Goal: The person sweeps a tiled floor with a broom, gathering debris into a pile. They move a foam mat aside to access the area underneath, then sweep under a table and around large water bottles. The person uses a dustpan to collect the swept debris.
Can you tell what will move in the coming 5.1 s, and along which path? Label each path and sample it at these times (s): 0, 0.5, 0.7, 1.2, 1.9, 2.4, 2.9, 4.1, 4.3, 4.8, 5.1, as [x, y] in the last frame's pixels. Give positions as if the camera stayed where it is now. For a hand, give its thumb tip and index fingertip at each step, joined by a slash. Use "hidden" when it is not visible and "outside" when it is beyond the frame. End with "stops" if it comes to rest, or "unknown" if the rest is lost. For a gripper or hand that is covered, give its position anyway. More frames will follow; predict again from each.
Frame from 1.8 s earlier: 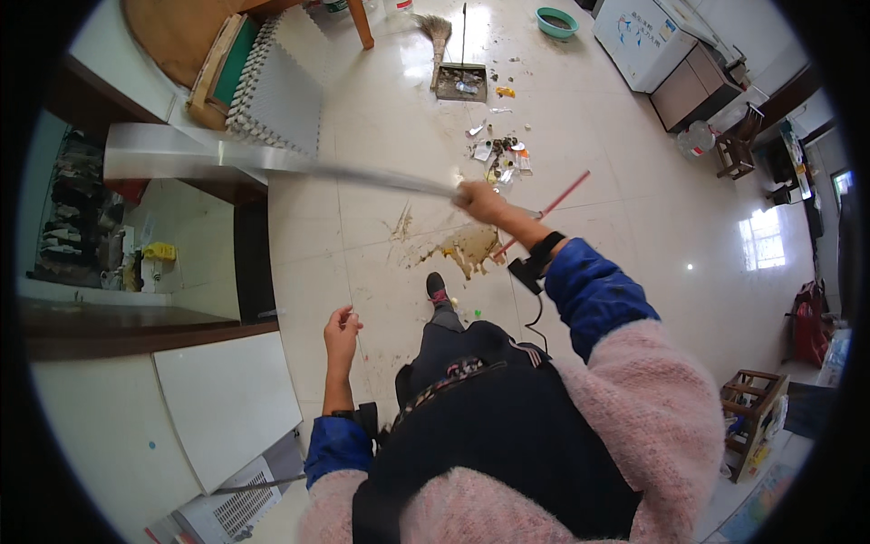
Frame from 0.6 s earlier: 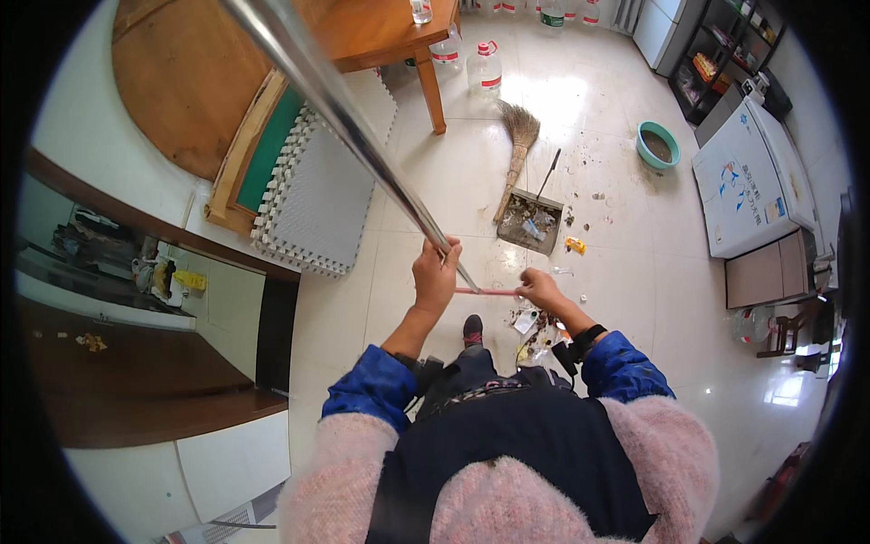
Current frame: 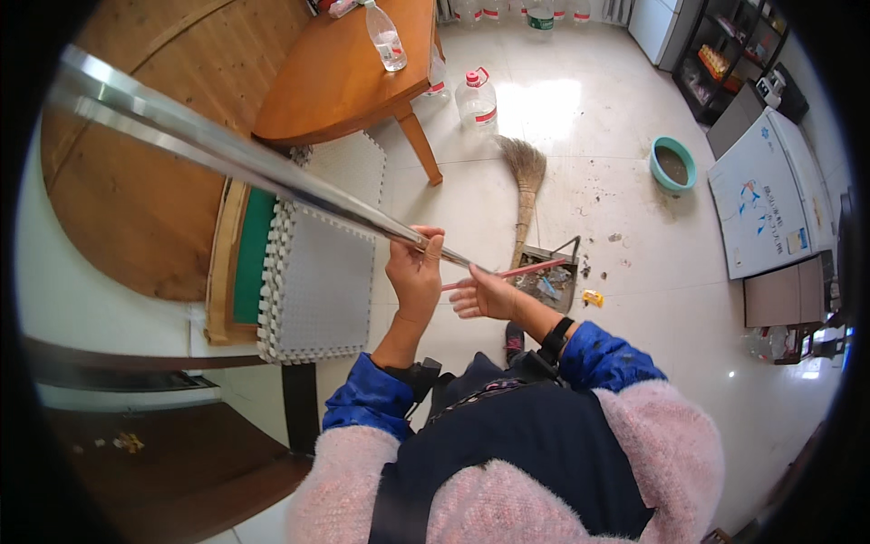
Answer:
red floor squeegee with metal handle: [408, 238] [396, 135] [401, 91] [437, 81] [426, 67] [429, 63] [463, 45] outside outside outside outside
large clear water jug with red cap and label: [476, 102] [476, 102] [476, 102] [476, 102] [432, 16] [423, 68] stops
left hand: [439, 235]/[431, 232] [338, 82]/[338, 81] [303, 44]/[310, 38] [399, 45]/[400, 43] [389, 33]/[391, 33] [400, 18]/[400, 19] outside outside outside outside outside
right hand: [471, 267]/[458, 286] [459, 149]/[459, 150] [479, 117]/[477, 119] [469, 96]/[470, 97] [445, 85]/[444, 86] [445, 90]/[446, 89] [488, 75]/[489, 74] [456, 25]/[457, 24] [487, 12]/[490, 11] [531, 1]/outside outside

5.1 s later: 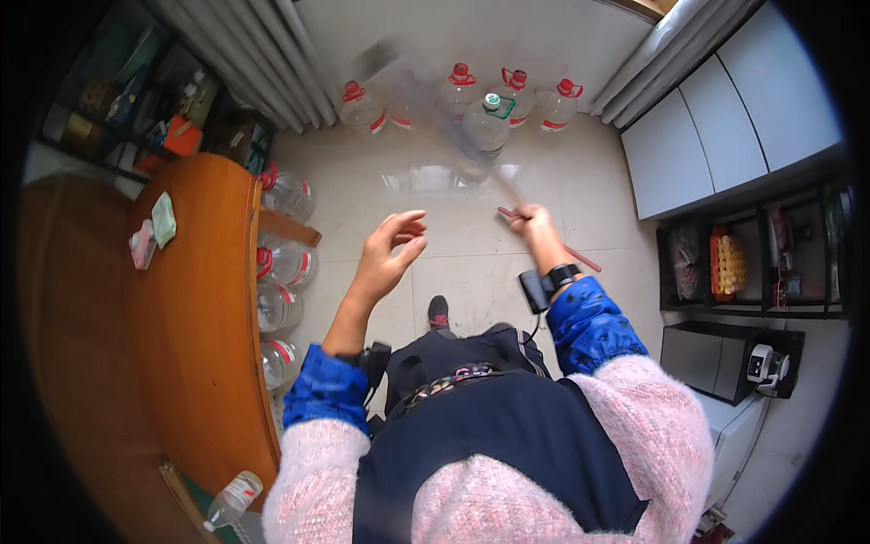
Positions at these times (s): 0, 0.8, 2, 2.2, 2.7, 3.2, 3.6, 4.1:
red floor squeegee with metal handle: [500, 184] [674, 190] [603, 127] [559, 132] [428, 150] [392, 204] [398, 210] [332, 302]
large clear water jug with green label and handle: [483, 132] [483, 132] [489, 238] [449, 285] [352, 368] [343, 385] [335, 400] [326, 417]
left hand: [425, 242]/[422, 216] [514, 128]/[504, 120] [469, 225]/[469, 227] [437, 285]/[435, 288] [360, 379]/[355, 383] [336, 399]/[334, 400] [325, 402]/[323, 400] [397, 362]/[382, 357]
right hand: [524, 206]/[525, 208] [654, 180]/[653, 188] [590, 126]/[594, 128] [542, 131]/[547, 134] [415, 162]/[421, 162] [387, 200]/[386, 208] [391, 207]/[391, 214] [356, 309]/[357, 307]

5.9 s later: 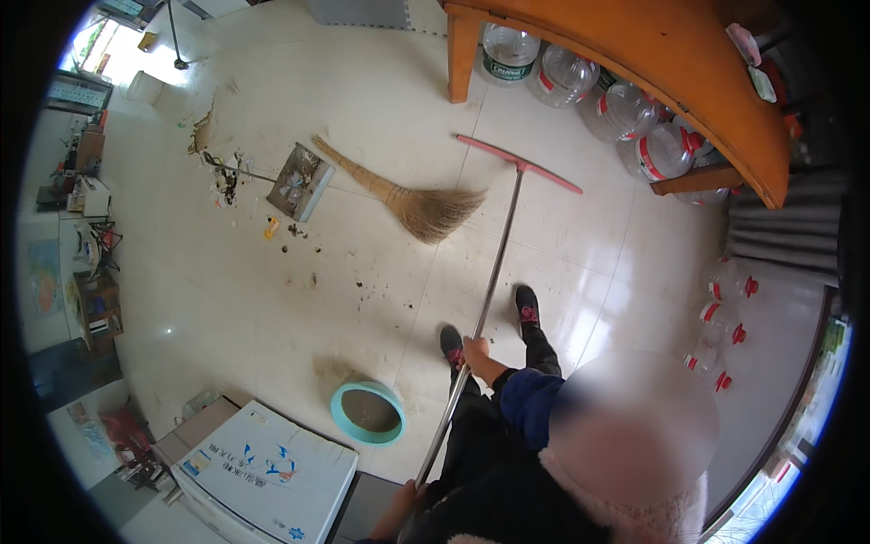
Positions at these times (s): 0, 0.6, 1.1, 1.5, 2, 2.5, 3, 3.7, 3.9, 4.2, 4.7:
red floor squeegee with metal handle: [487, 306] [509, 296] [511, 272] [509, 270] [501, 281] [499, 274] [493, 273] [479, 313] [515, 273] [533, 254] [477, 342]
left hand: [429, 484]/[415, 488] [457, 465]/[458, 460] [463, 451]/[463, 447] [456, 440]/[453, 457] [443, 439]/[441, 462] [442, 446]/[441, 446] [445, 440]/[443, 438] [412, 486]/[410, 491] [447, 440]/[441, 447] [476, 408]/[470, 424] [391, 502]/[388, 501]
right hand: [468, 332]/[469, 343] [498, 311]/[502, 317] [499, 289]/[504, 295] [492, 286]/[496, 297] [487, 293]/[489, 302] [483, 286]/[486, 295] [480, 282]/[482, 295] [453, 346]/[456, 360] [498, 286]/[497, 299] [517, 262]/[517, 271] [449, 374]/[447, 380]

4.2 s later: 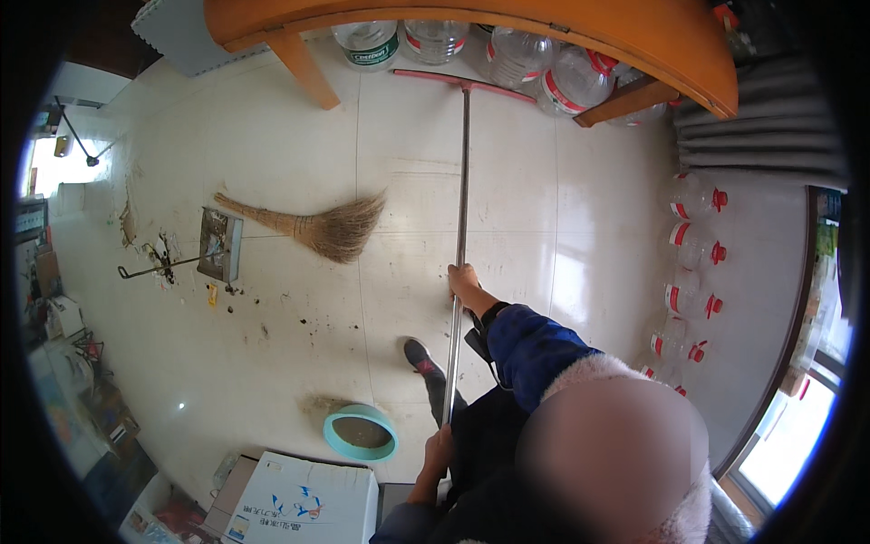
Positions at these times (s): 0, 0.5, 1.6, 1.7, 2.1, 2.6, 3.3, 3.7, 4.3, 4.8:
red floor squeegee with metal handle: [461, 258] [436, 359] [500, 331] [492, 351] [477, 402] [514, 352] [484, 273] [441, 258] [417, 230] [404, 243]
left hand: [447, 430]/[450, 442] [410, 523]/[408, 523] [485, 460]/[479, 466] [475, 488]/[465, 490] [441, 528]/[433, 531] [476, 497]/[462, 504] [392, 416]/[375, 420] [317, 382]/[298, 384] [274, 336]/[255, 339] [273, 338]/[254, 341]
right hand: [449, 270]/[452, 278] [419, 397]/[421, 402] [476, 345]/[480, 349] [470, 408]/[473, 391] [462, 463]/[465, 451] [482, 386]/[485, 395] [454, 282]/[451, 291] [413, 267]/[409, 275] [382, 247]/[380, 254] [383, 248]/[379, 257]

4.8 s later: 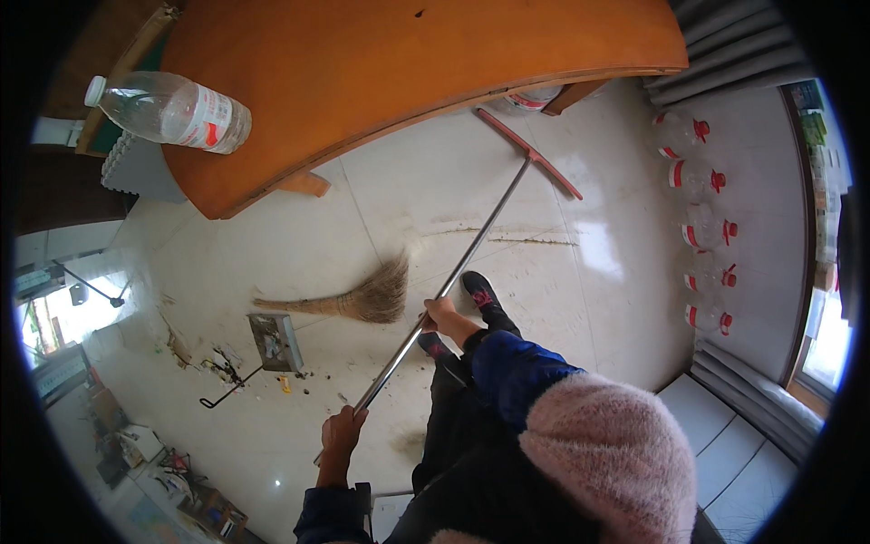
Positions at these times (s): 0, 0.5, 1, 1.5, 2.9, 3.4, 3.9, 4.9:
red floor squeegee with metal handle: [444, 290] [455, 279] [449, 331] [427, 336] [456, 346] [452, 345] [462, 353] [284, 453]
left hand: [367, 406]/[352, 414] [371, 398]/[355, 404] [398, 468]/[386, 473] [454, 475]/[454, 481] [496, 471]/[496, 471] [489, 465]/[492, 470] [509, 479]/[507, 477] [266, 543]/outside
right hand: [428, 296]/[426, 304] [439, 283]/[437, 290] [433, 369]/[442, 368] [432, 358]/[437, 361] [473, 353]/[474, 356] [472, 345]/[472, 351] [477, 366]/[477, 371] [284, 415]/[288, 418]

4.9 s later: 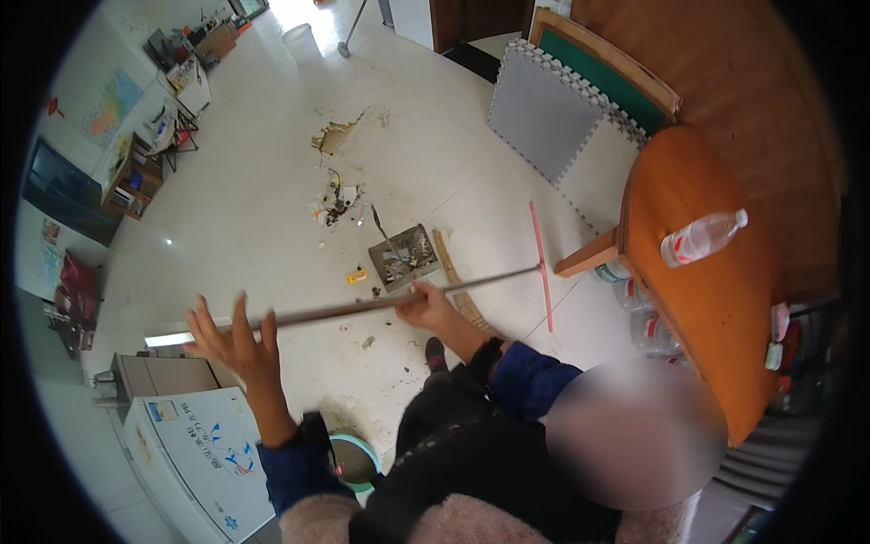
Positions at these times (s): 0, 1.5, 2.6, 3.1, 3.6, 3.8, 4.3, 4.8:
red floor squeegee with metal handle: [401, 301] [607, 54] [563, 78] [563, 78] hidden hidden hidden hidden
left hand: [264, 307]/[243, 296] [392, 61]/[391, 64] [298, 89]/[296, 97] [242, 123]/[242, 131] [172, 166]/[172, 172] [163, 181]/[162, 187] [137, 236]/[138, 242] [117, 266]/[119, 271]
right hand: [414, 282]/[414, 288] [551, 103]/[555, 105] [338, 29]/[339, 27] [210, 90]/[211, 89] [209, 109]/[211, 110] [188, 134]/[188, 134] [143, 200]/[144, 200] [120, 243]/[121, 243]

